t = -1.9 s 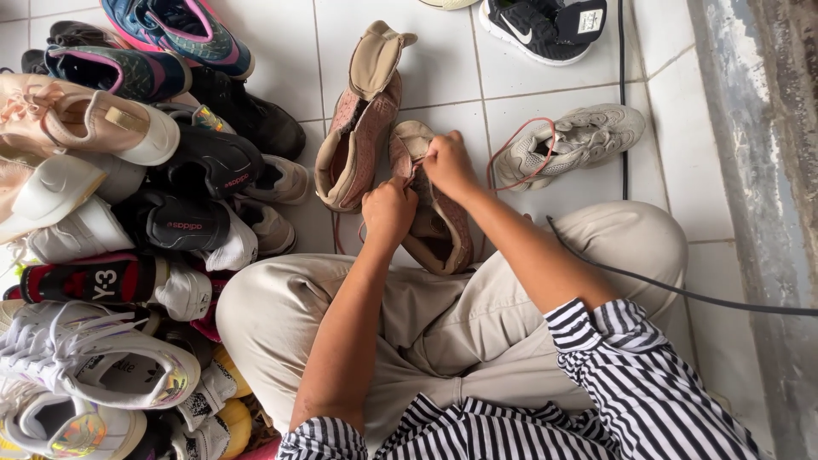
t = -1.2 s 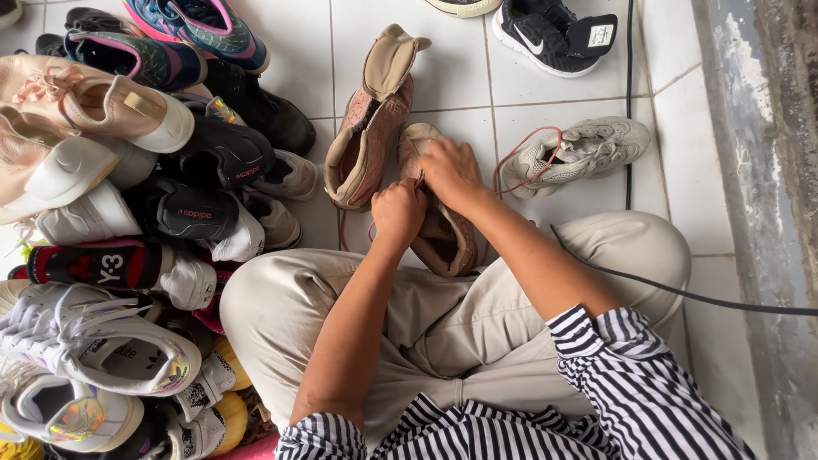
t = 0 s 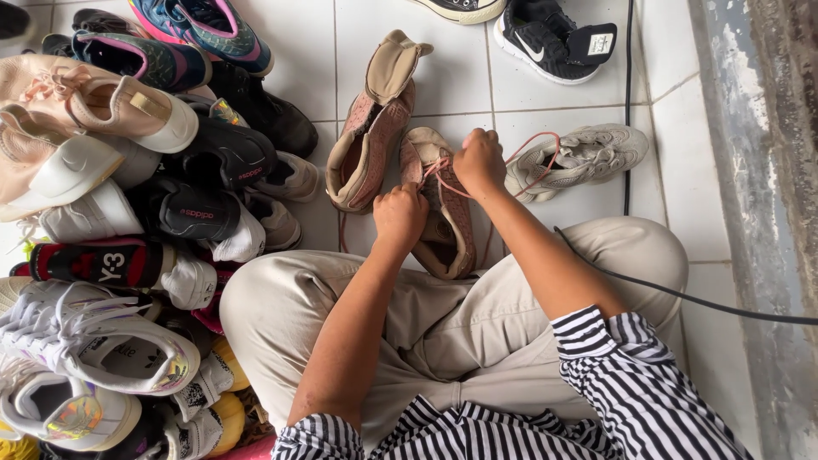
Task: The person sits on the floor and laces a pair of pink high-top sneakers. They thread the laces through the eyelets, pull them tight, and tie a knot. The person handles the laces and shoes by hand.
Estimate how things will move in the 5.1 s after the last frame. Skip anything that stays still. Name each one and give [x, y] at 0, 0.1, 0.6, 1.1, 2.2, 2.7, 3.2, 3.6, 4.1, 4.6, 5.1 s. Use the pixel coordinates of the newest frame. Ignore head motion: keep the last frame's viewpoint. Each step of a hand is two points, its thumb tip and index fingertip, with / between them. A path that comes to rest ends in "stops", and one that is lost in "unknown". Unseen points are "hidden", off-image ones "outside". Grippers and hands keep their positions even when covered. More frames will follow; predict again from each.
right hand: [460, 155]/[461, 150] [445, 164]/[440, 152] [463, 154]/[463, 145] [433, 173]/[423, 170] [431, 171]/[426, 169] [431, 163]/[431, 167] [431, 162]/[421, 153] [423, 173]/[419, 168] [434, 143]/[432, 145] [484, 116]/[480, 113] [491, 129]/[495, 103]

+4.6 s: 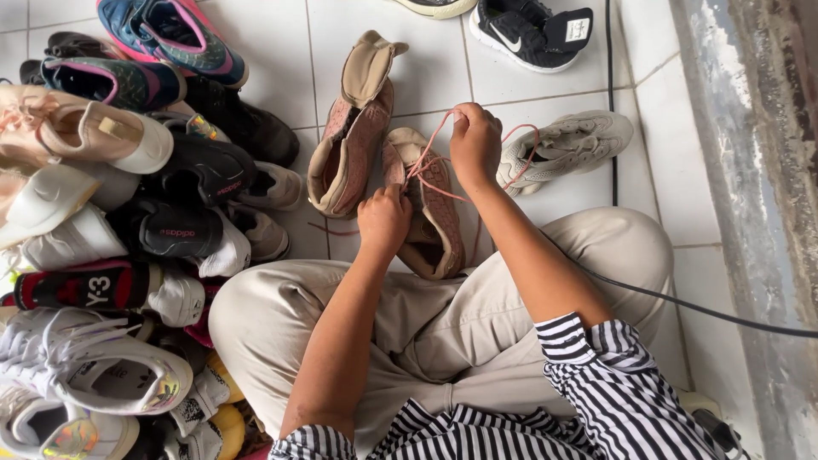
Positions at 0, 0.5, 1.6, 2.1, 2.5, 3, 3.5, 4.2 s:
pink shoelace: [427, 156] [434, 162] [465, 148] [407, 178] [405, 190] [322, 237] [336, 256] [410, 178]
left hand: [404, 202]/[397, 193] [405, 202]/[398, 192] [402, 198]/[396, 192] [396, 182]/[396, 173] [365, 197]/[359, 155] [183, 220]/[174, 206] [95, 296]/[25, 299] [383, 185]/[388, 172]
right hand: [462, 115]/[458, 113] [471, 127]/[473, 101] [588, 71]/[582, 65] [416, 178]/[414, 178] [423, 223]/[440, 203] [456, 212]/[447, 179] [457, 217]/[435, 178] [425, 194]/[426, 179]

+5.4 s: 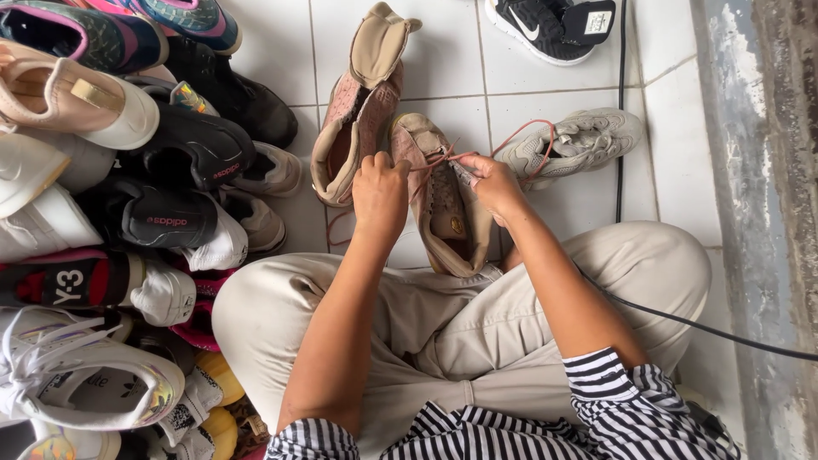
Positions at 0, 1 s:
left hand: [404, 174]/[401, 176] [432, 166]/[425, 167]

